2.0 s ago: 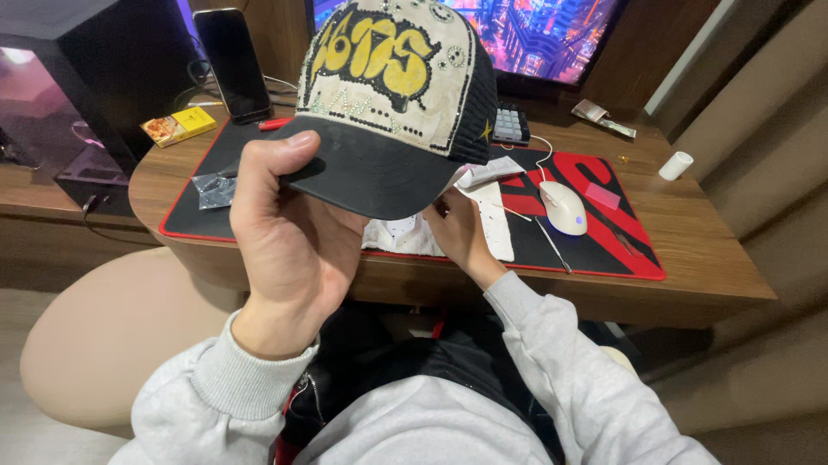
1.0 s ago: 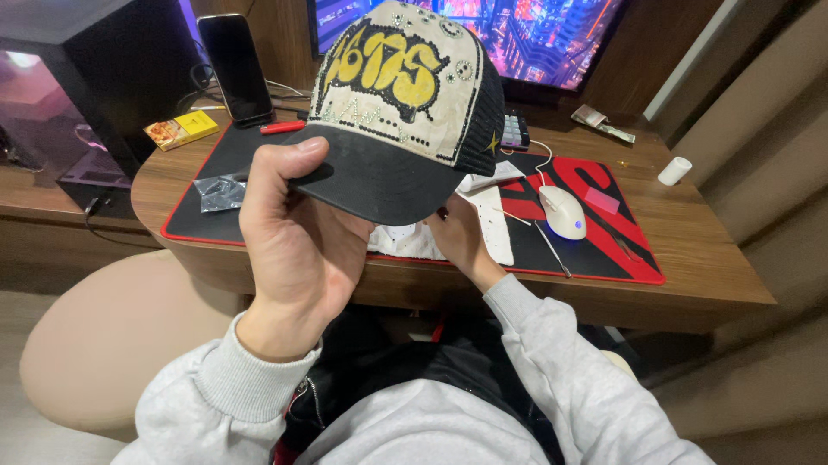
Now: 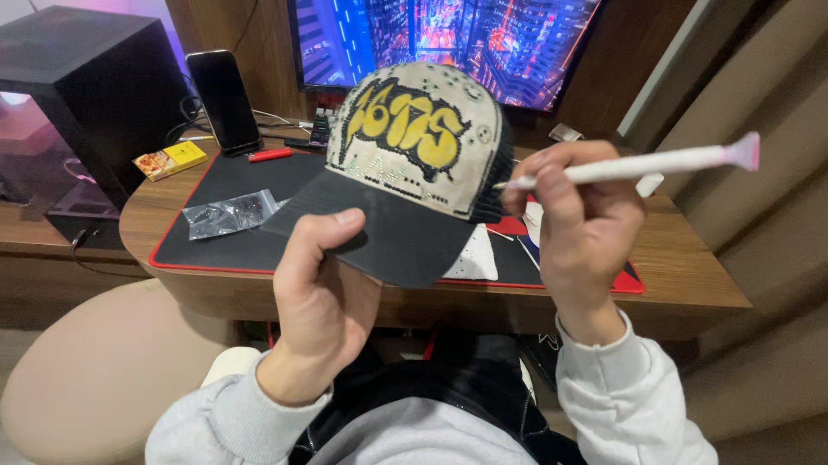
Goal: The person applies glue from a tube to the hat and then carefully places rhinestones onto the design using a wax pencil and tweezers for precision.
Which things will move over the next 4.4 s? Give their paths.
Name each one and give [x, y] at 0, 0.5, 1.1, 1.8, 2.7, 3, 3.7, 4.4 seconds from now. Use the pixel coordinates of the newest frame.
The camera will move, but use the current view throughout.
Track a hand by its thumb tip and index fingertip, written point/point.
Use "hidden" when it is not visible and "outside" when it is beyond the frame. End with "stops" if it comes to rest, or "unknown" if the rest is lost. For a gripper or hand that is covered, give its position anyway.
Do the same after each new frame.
black and cream cap with yellow lettering: [399, 174] [411, 185] [414, 188] [413, 188] [314, 115] [313, 119] [318, 123] [371, 148]
white wax pencil with pink end: [627, 168] [644, 218] [640, 218] [632, 216] [432, 194] [416, 196] [416, 196] [609, 127]
left hand: [349, 215]/[359, 211] [346, 234]/[370, 203] [355, 243]/[377, 206] [359, 243]/[379, 213] [220, 158]/[244, 146] [220, 157]/[243, 149] [239, 158]/[260, 148] [310, 186]/[315, 175]
right hand: [549, 167]/[545, 171] [536, 200]/[534, 200] [529, 197]/[526, 189] [522, 193]/[521, 188] [402, 206]/[402, 210] [389, 210]/[391, 220] [396, 219]/[405, 234] [560, 118]/[550, 132]

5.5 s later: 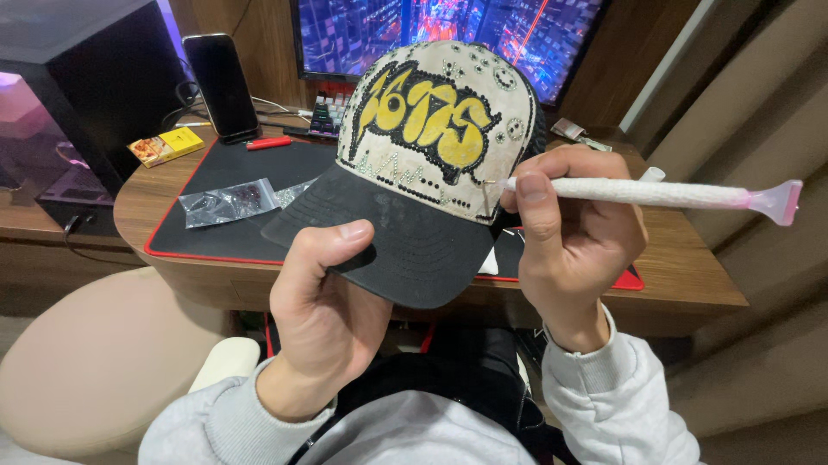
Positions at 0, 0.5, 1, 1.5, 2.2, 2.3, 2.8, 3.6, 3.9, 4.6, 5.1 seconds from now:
black and cream cap with yellow lettering: [410, 174] [408, 174] [407, 174] [411, 171] [365, 126] [352, 117] [338, 114] [343, 115] [345, 117] [352, 122] [405, 157]
white wax pencil with pink end: [647, 194] [642, 194] [640, 193] [656, 179] [532, 162] [508, 170] [415, 187] [404, 204] [403, 205] [466, 163] [650, 157]
left hand: [354, 229]/[375, 199] [354, 229]/[378, 193] [356, 230]/[376, 203] [343, 218]/[370, 185] [279, 160]/[299, 153] [269, 154]/[277, 152] [255, 145]/[277, 132] [261, 142]/[281, 136] [264, 142]/[286, 137] [271, 148]/[283, 147] [329, 184]/[353, 174]
right hand: [533, 171]/[538, 180] [529, 171]/[532, 179] [526, 170]/[530, 179] [563, 167]/[561, 172] [515, 142]/[508, 154] [484, 155]/[480, 173] [391, 203]/[393, 218] [386, 197]/[406, 217] [383, 195]/[405, 217] [429, 170]/[429, 185] [572, 142]/[567, 155]

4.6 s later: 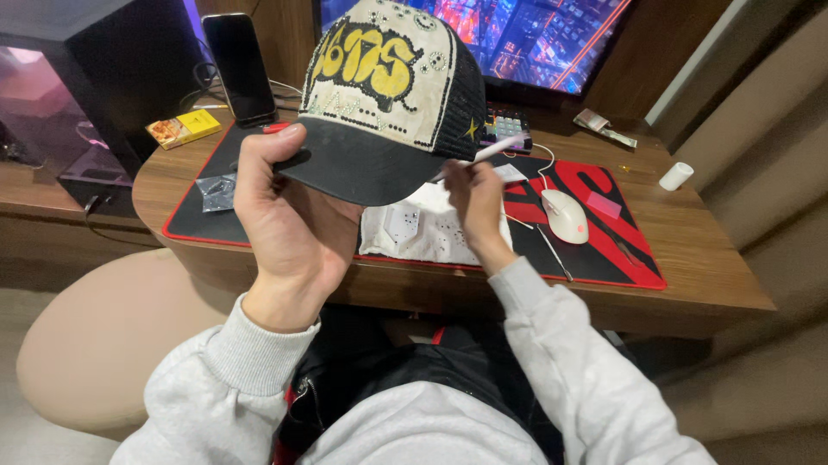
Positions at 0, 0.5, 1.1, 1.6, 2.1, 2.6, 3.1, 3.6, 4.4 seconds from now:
black and cream cap with yellow lettering: [378, 106] [432, 144] [448, 162] [447, 161] [445, 161] [443, 162] [446, 159] [407, 124] [301, 78]
white wax pencil with pink end: [488, 152] [702, 150] [693, 202] [693, 205] [688, 206] [685, 206] [722, 210] [704, 149] [495, 163]
left hand: [293, 131]/[306, 130] [353, 171]/[378, 160] [366, 205]/[398, 164] [366, 207]/[394, 166] [368, 208]/[392, 160] [368, 208]/[396, 161] [364, 198]/[390, 167] [328, 150]/[350, 140] [307, 164]/[308, 133]
right hand: [449, 159]/[448, 174] [615, 132]/[607, 146] [570, 170]/[574, 172] [571, 170]/[573, 174] [567, 170]/[569, 172] [564, 171]/[570, 173] [615, 172]/[613, 180] [641, 127]/[632, 136] [457, 163]/[455, 169]

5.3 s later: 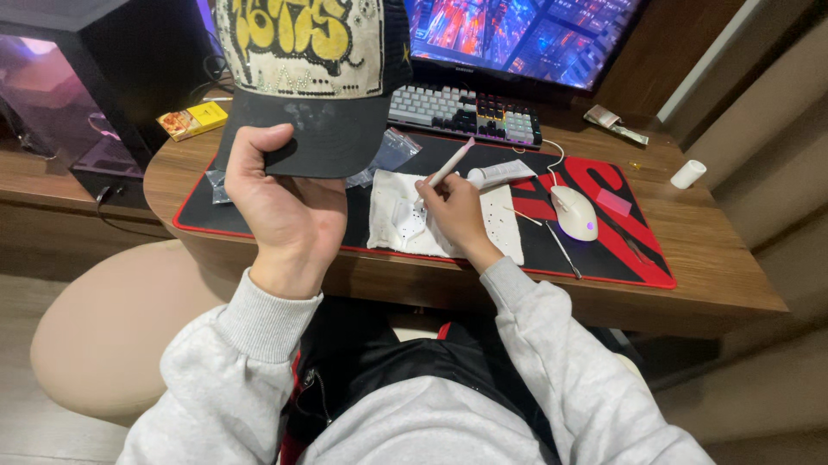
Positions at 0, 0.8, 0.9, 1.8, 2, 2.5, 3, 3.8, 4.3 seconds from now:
black and cream cap with yellow lettering: [310, 75] [325, 86] [327, 88] [338, 91] [340, 91] [344, 95] [348, 96] [338, 92] [341, 91]
white wax pencil with pink end: [446, 168] [443, 168] [443, 168] [444, 169] [444, 169] [455, 162] [445, 166] [432, 219] [436, 204]
left hand: [285, 127]/[288, 95] [294, 132]/[302, 108] [295, 128]/[304, 103] [303, 130]/[308, 109] [304, 135]/[310, 113] [311, 133]/[317, 113] [310, 136]/[317, 117] [303, 130]/[308, 107] [303, 130]/[307, 111]
right hand: [417, 183]/[421, 187] [417, 189]/[419, 192] [417, 189]/[420, 193] [416, 187]/[421, 194] [414, 187]/[419, 195] [428, 179]/[427, 186] [421, 185]/[427, 191] [402, 256]/[415, 201] [408, 247]/[419, 187]

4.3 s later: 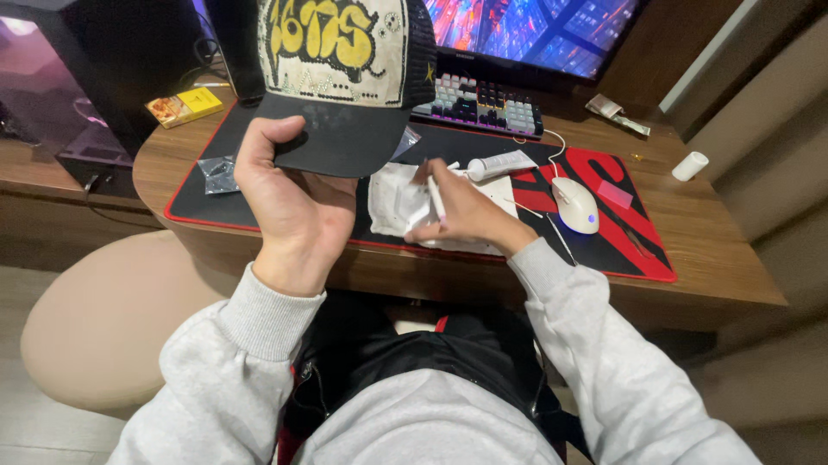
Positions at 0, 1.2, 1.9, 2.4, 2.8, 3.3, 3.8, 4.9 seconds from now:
black and cream cap with yellow lettering: [339, 79] [352, 89] [358, 96] [353, 93] [347, 88] [351, 92] [357, 95] [460, 142]
white wax pencil with pink end: [436, 198] [433, 202] [432, 196] [450, 162] [450, 150] [446, 149] [447, 149] [718, 138]
left hand: [300, 119]/[304, 99] [310, 124]/[315, 107] [314, 127]/[321, 110] [307, 123]/[313, 106] [299, 120]/[307, 103] [305, 123]/[309, 104] [310, 125]/[318, 111] [387, 177]/[402, 161]
right hand: [408, 241]/[418, 179] [397, 245]/[406, 182] [404, 238]/[411, 177] [431, 159]/[419, 142] [423, 153]/[422, 174] [420, 158]/[427, 176] [418, 160]/[427, 178] [628, 128]/[592, 147]

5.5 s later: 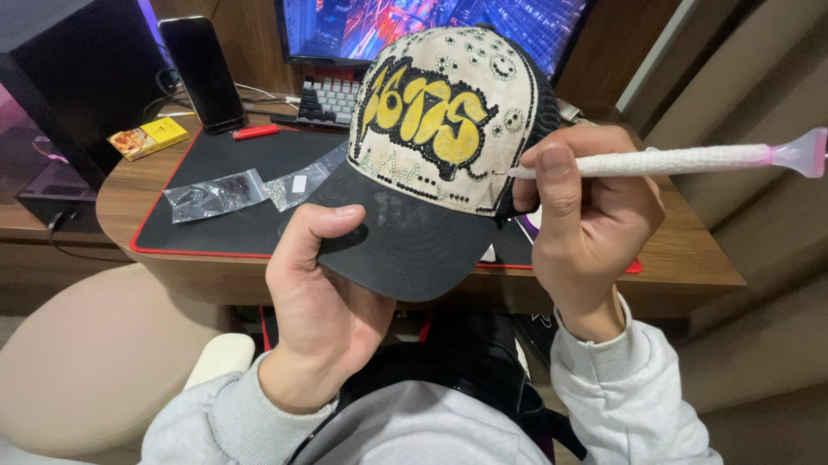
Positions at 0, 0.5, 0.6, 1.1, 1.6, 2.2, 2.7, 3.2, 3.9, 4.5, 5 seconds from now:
black and cream cap with yellow lettering: [424, 163] [426, 163] [425, 164] [425, 162] [416, 155] [330, 112] [302, 105] [305, 108] [317, 112] [320, 115] [394, 148]
white wax pencil with pink end: [662, 161] [658, 163] [658, 163] [650, 161] [665, 127] [488, 147] [415, 157] [403, 160] [401, 162] [434, 149] [573, 116]
left hand: [351, 209]/[380, 170] [352, 214]/[379, 176] [353, 213]/[379, 177] [353, 214]/[377, 176] [336, 192]/[360, 164] [304, 161]/[310, 140] [276, 148]/[278, 127] [277, 146]/[278, 129] [285, 148]/[285, 130] [289, 152]/[290, 135] [338, 172]/[347, 163]
right hand: [556, 147]/[537, 164] [549, 145]/[534, 163] [548, 145]/[533, 163] [542, 143]/[528, 164] [619, 110]/[578, 140] [457, 137]/[449, 154] [383, 169]/[391, 177] [375, 177]/[384, 187] [372, 180]/[382, 191] [401, 158]/[402, 173] [508, 108]/[496, 128]

